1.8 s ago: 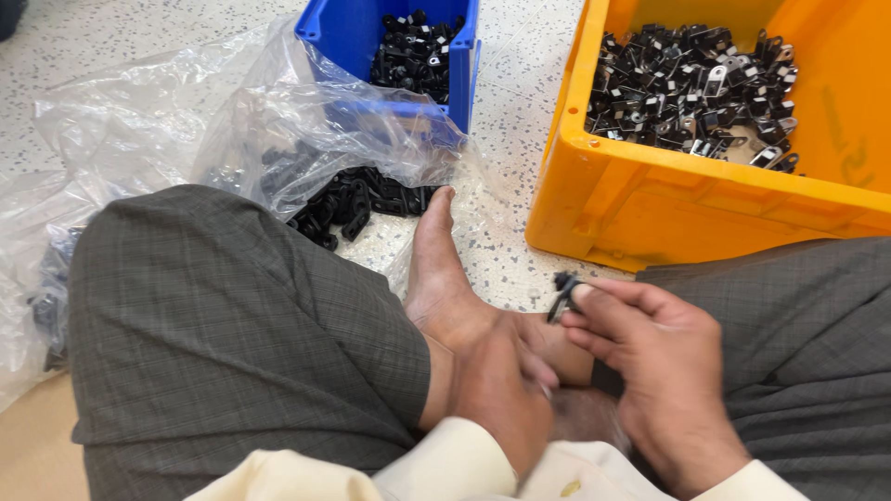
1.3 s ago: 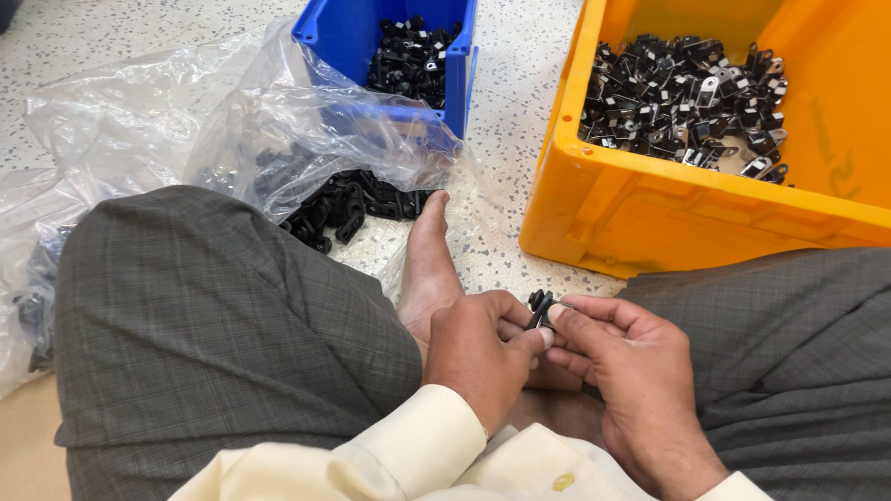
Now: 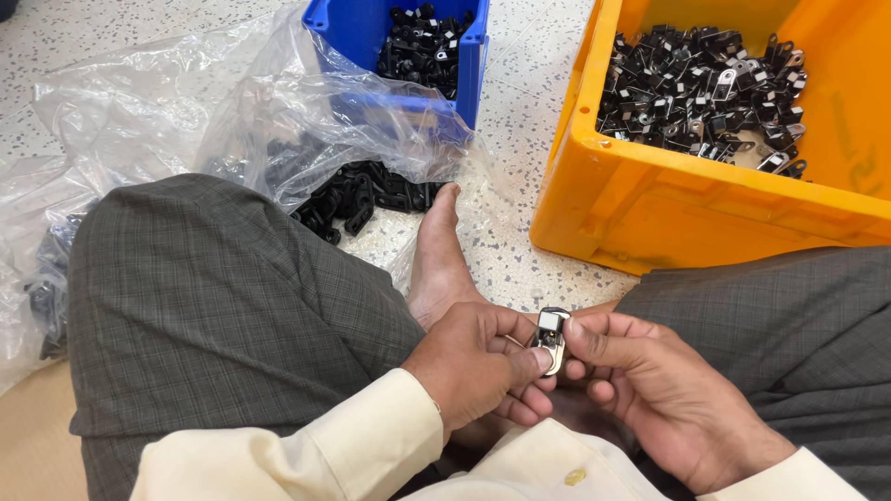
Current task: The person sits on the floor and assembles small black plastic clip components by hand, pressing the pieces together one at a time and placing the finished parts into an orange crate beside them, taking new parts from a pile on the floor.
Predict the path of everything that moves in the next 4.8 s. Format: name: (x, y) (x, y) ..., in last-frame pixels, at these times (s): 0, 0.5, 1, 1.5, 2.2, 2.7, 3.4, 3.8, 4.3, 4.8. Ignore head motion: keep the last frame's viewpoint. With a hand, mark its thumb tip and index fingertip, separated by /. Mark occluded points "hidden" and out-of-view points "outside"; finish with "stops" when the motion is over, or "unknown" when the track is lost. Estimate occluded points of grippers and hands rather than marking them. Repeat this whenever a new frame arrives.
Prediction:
black and metal clip with black cover: (550, 340) (533, 344) (528, 328) (541, 331) (531, 320) (531, 353) (530, 355) (539, 351) (536, 338) (546, 334)
left hand: (544, 356)/(549, 358) (521, 358)/(508, 363) (526, 346)/(525, 350) (539, 346)/(539, 351) (527, 343)/(521, 329) (533, 319)/(530, 324) (545, 314)/(542, 316) (542, 313)/(535, 310) (542, 309)/(537, 305) (540, 308)/(531, 304)
right hand: (576, 332)/(567, 336) (566, 333)/(553, 348) (555, 346)/(545, 333) (566, 339)/(557, 347) (548, 338)/(538, 342) (548, 350)/(540, 357) (548, 351)/(540, 362) (573, 339)/(563, 353) (558, 334)/(543, 344) (562, 321)/(569, 325)

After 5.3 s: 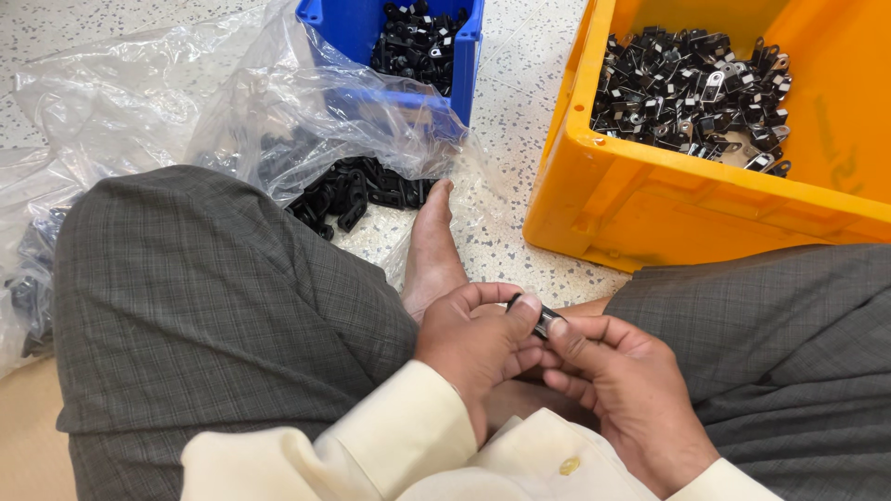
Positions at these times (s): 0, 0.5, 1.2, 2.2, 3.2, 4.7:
black and metal clip with black cover: (539, 317) (547, 289) (541, 297) (553, 306) hidden hidden
left hand: (532, 297)/(520, 296) (539, 280)/(524, 277) (536, 289)/(515, 285) (531, 292)/(523, 310) (420, 225)/(427, 168) (385, 222)/(387, 192)
right hand: (564, 328)/(557, 331) (581, 311)/(586, 290) (571, 321)/(561, 325) (587, 315)/(571, 311) (530, 4)/outside (595, 255)/(582, 248)

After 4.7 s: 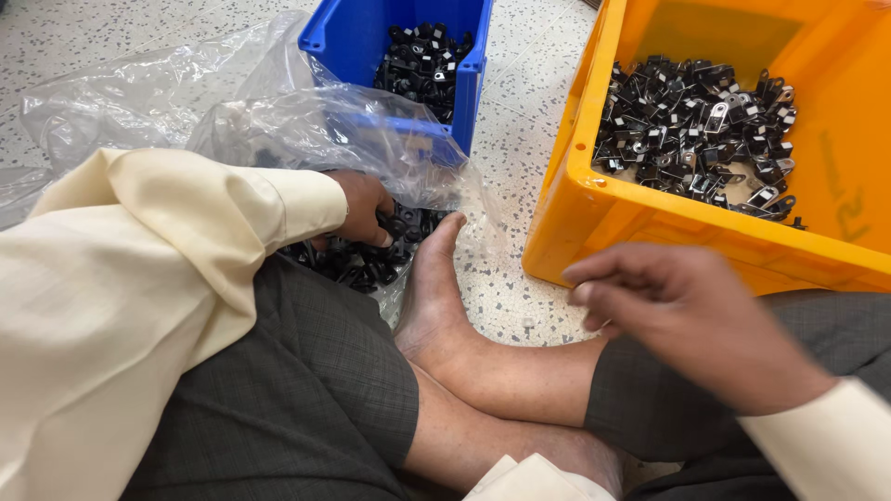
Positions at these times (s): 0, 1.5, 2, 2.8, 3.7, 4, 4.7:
black oval clip cover: hidden (515, 373) (499, 328) (527, 360) (542, 372) (545, 376) (539, 351)
black clip with metal tab: hidden hidden (709, 275) hidden (558, 341) (555, 349) (557, 336)
left hand: (384, 244)/(387, 213) (496, 370)/(499, 349) (495, 331)/(488, 310) (521, 359)/(520, 334) (519, 344)/(519, 349) (522, 347)/(523, 357) (533, 351)/(539, 335)
right hand: (595, 290)/(582, 281) (678, 192)/(676, 187) (707, 246)/(703, 234) (624, 365)/(618, 332) (561, 353)/(572, 326) (550, 358)/(567, 335) (564, 346)/(560, 332)

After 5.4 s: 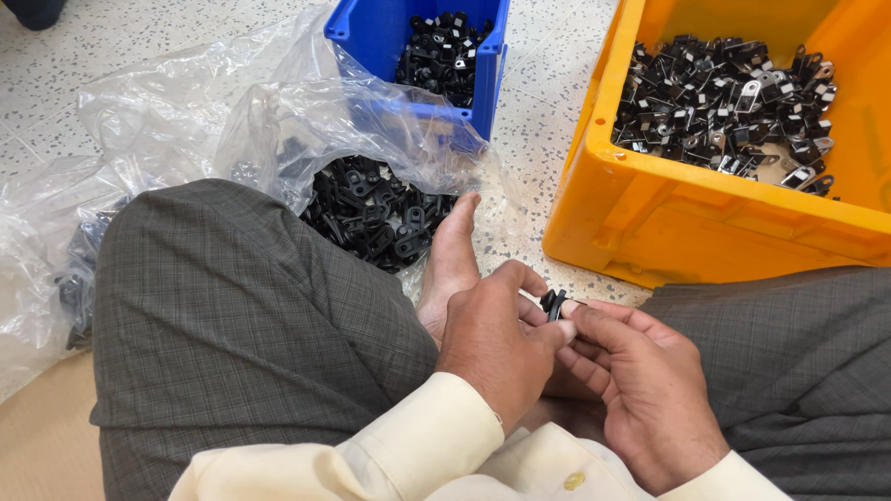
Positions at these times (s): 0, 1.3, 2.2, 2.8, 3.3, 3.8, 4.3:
black oval clip cover: (553, 306) (541, 326) (534, 314) (529, 311) (541, 307) (563, 300) (536, 301)
black clip with metal tab: (560, 305) (542, 313) (536, 310) (528, 307) (544, 310) (565, 302) (543, 300)
left hand: (555, 331)/(542, 298) (545, 336)/(533, 303) (538, 336)/(530, 293) (543, 324)/(509, 292) (552, 312)/(544, 297) (543, 304)/(546, 304) (539, 306)/(529, 295)
right hand: (586, 314)/(580, 311) (570, 315)/(560, 327) (558, 332)/(548, 339) (567, 330)/(560, 330) (574, 314)/(568, 319) (576, 312)/(570, 316) (576, 323)/(560, 325)

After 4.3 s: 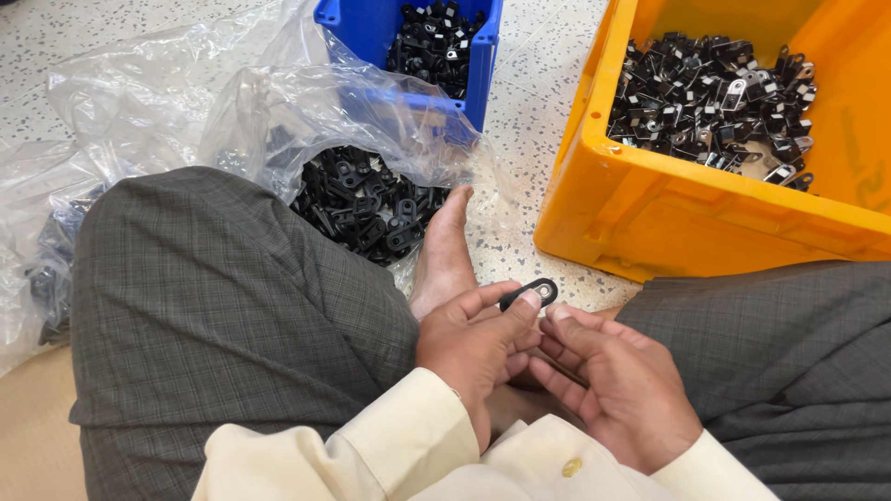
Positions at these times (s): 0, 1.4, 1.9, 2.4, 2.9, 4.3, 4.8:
black oval clip cover: (528, 295) (531, 305) (541, 313) hidden hidden hidden hidden
black clip with metal tab: hidden hidden hidden hidden hidden (718, 295) (689, 332)
left hand: (531, 300)/(521, 289) (537, 328)/(521, 298) (503, 320)/(501, 301) (414, 245)/(417, 211) (354, 185)/(356, 181) (510, 345)/(521, 302) (537, 356)/(527, 329)
right hand: (566, 317)/(550, 319) (568, 303)/(559, 303) (569, 296)/(562, 303) (636, 77)/(635, 69) (756, 184)/(758, 179) (727, 315)/(726, 275) (688, 332)/(691, 301)

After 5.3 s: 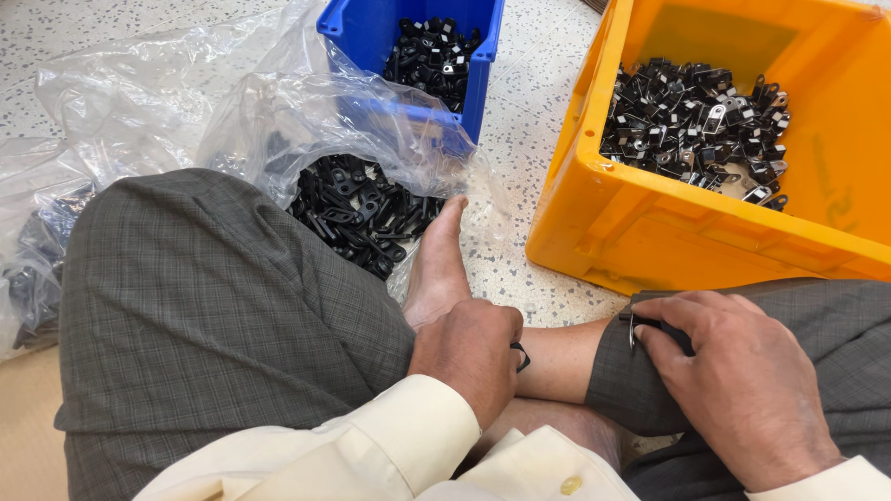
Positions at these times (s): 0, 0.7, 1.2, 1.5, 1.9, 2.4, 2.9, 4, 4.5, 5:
black oval clip cover: (521, 356) (519, 359) (525, 359) (534, 355) (543, 365) (536, 360) (541, 328) (509, 329) (527, 350) (519, 357)
black clip with metal tab: (638, 330) (596, 331) (610, 335) (598, 329) (558, 340) (545, 349) (556, 322) (522, 328) (527, 346) (519, 350)
left hand: (517, 356)/(512, 343) (513, 352)/(510, 341) (511, 337)/(505, 335) (510, 331)/(506, 333) (524, 330)/(521, 338) (522, 326)/(528, 331) (529, 335)/(541, 315) (520, 355)/(499, 317) (528, 371)/(521, 329) (519, 375)/(509, 335)
right hand: (643, 335)/(646, 311) (598, 343)/(588, 317) (602, 348)/(606, 313) (591, 341)/(599, 312) (558, 354)/(571, 328) (545, 365)/(553, 333) (561, 328)/(563, 319) (552, 332)/(545, 336) (554, 342)/(548, 358) (552, 344)/(541, 352)

